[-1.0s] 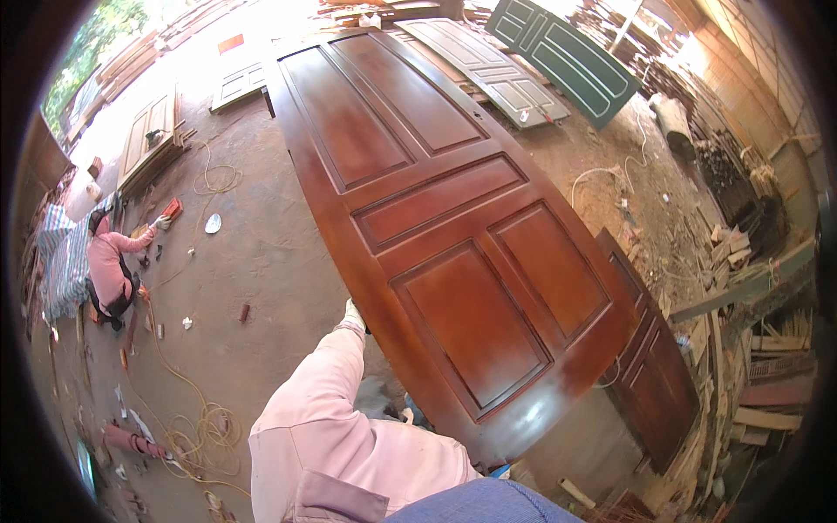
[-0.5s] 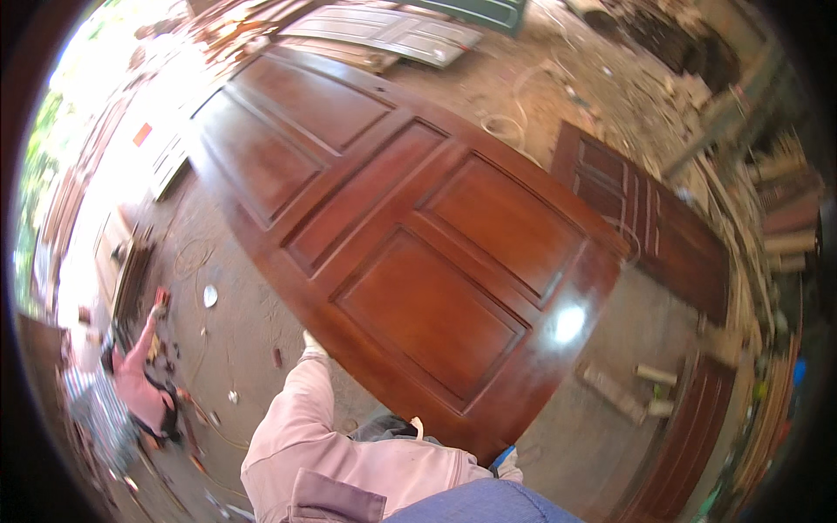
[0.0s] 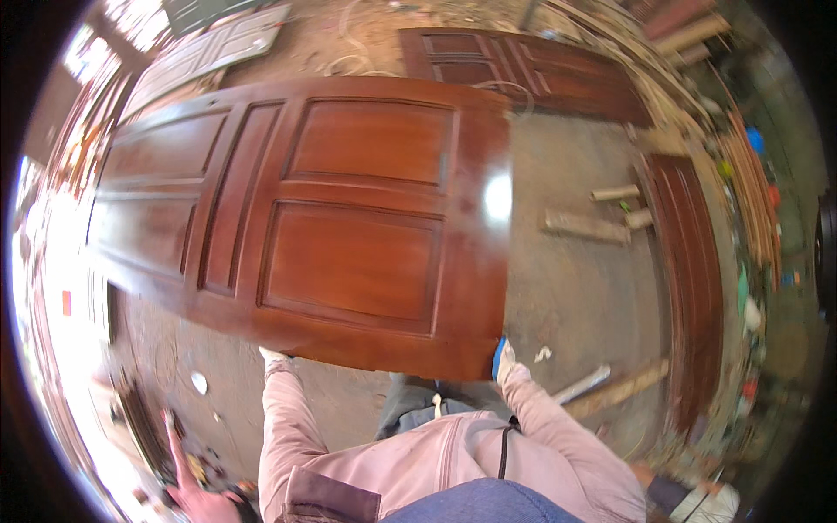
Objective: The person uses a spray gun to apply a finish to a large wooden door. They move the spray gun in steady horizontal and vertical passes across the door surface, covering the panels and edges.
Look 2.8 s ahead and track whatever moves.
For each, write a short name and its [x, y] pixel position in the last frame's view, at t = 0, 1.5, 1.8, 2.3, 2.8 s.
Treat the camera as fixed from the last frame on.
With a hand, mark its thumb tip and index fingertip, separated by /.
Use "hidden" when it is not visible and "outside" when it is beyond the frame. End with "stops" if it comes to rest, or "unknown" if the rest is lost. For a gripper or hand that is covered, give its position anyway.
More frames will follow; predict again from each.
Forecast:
large glossy reddish-brown paneled door: [281, 209] [295, 185] stops
blue sanding block: [498, 357] [599, 151] [622, 162] [647, 175] [627, 143]
small dark sanding pad: hidden [523, 152] [569, 173] [559, 119] [539, 128]
left hand: [260, 331]/[272, 322] [527, 163]/[525, 150] [570, 179]/[561, 175] [567, 122]/[555, 122] [548, 126]/[533, 130]
right hand: [502, 331]/[486, 328] [594, 135]/[584, 134] [624, 268]/[618, 281] [642, 164]/[639, 168] [622, 134]/[619, 139]

